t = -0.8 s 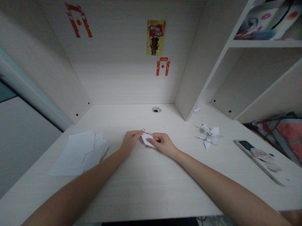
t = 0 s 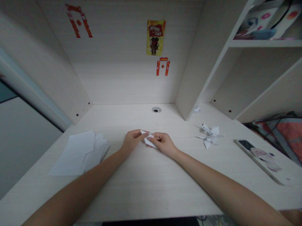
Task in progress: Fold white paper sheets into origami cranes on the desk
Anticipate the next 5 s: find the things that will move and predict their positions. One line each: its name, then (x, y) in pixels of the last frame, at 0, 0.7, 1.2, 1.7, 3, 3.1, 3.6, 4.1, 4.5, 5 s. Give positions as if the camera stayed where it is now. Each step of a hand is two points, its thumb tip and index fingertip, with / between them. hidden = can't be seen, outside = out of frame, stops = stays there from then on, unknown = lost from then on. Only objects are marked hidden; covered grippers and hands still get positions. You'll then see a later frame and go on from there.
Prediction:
partly folded white origami paper: (148, 139) (149, 140) (148, 141) (148, 143) (148, 143) (149, 139) (151, 133) (150, 133) (150, 133) (146, 132)
left hand: (148, 134)/(149, 133) (147, 132)/(150, 137) (145, 130)/(149, 135) (146, 131)/(148, 137) (142, 128)/(146, 133) (142, 128)/(146, 134) (148, 135)/(148, 137) (148, 135)/(148, 139) (148, 134)/(148, 139) (147, 132)/(145, 138)
right hand: (149, 139)/(151, 144) (148, 140)/(151, 145) (149, 138)/(152, 145) (149, 138)/(155, 147) (149, 139)/(155, 148) (152, 136)/(155, 145) (152, 134)/(157, 142) (152, 134)/(156, 141) (149, 139)/(155, 145) (146, 144)/(149, 147)

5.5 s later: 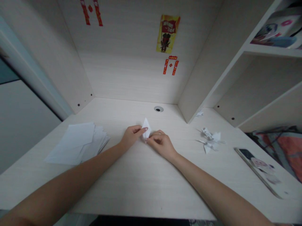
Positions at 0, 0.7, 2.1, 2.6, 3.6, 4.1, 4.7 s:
partly folded white origami paper: (146, 129) (149, 132) (148, 130) (149, 129) (151, 128) stops
left hand: (148, 129)/(144, 135) (149, 132)/(149, 134) (148, 131)/(150, 127) (149, 133)/(149, 122) (147, 132)/(148, 130) (148, 132)/(148, 132) (147, 132)/(145, 132)
right hand: (147, 140)/(149, 144) (153, 134)/(151, 128) (151, 136)/(149, 133) (154, 131)/(152, 132) stops

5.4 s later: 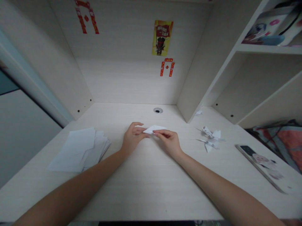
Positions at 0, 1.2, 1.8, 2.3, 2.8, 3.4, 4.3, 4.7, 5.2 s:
left hand: (150, 136)/(143, 126) (149, 134)/(149, 131) (149, 134)/(149, 131) (150, 134)/(149, 130) (151, 135)/(150, 138) (150, 134)/(151, 135) (152, 137)/(152, 138) (152, 137)/(149, 141) (151, 134)/(151, 137)

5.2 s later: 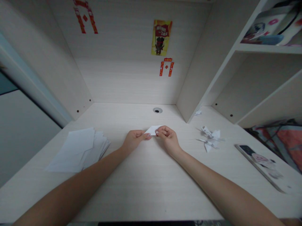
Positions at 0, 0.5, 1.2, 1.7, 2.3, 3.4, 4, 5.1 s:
right hand: (156, 132)/(158, 132) (158, 130)/(159, 129) (152, 138)/(154, 129) (152, 137)/(152, 131) (152, 136)/(151, 134) (153, 137)/(150, 135) (152, 137)/(150, 135) (152, 136)/(153, 137)

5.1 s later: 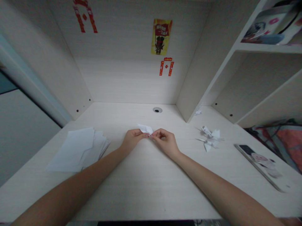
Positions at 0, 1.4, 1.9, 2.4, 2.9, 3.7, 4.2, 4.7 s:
left hand: (149, 135)/(148, 137) (149, 134)/(149, 138) (149, 135)/(149, 137) (148, 133)/(150, 136) (148, 132)/(151, 136) (146, 130)/(147, 136) (145, 129)/(146, 136) (144, 128)/(146, 134)
right hand: (152, 136)/(153, 136) (150, 138)/(150, 140) (150, 137)/(151, 142) (151, 136)/(153, 144) (151, 137)/(153, 145) (149, 139)/(150, 143) (148, 139)/(149, 144) (149, 138)/(151, 142)

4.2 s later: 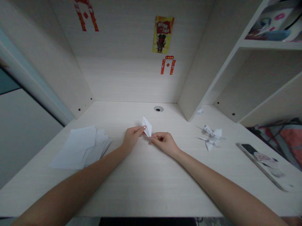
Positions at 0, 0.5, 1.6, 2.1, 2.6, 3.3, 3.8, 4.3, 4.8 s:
left hand: (146, 127)/(147, 134) (145, 127)/(147, 133) (150, 132)/(150, 137) (148, 129)/(148, 137) (148, 130)/(146, 136) (149, 131)/(150, 132) (151, 135)/(139, 117) (149, 133)/(151, 129) (149, 131)/(150, 129)
right hand: (150, 138)/(150, 143) (151, 137)/(152, 141) (151, 137)/(152, 143) (151, 137)/(152, 144) (151, 135)/(151, 144) (152, 135)/(152, 134) (158, 132)/(157, 132) (154, 135)/(154, 133) (153, 134)/(153, 132)

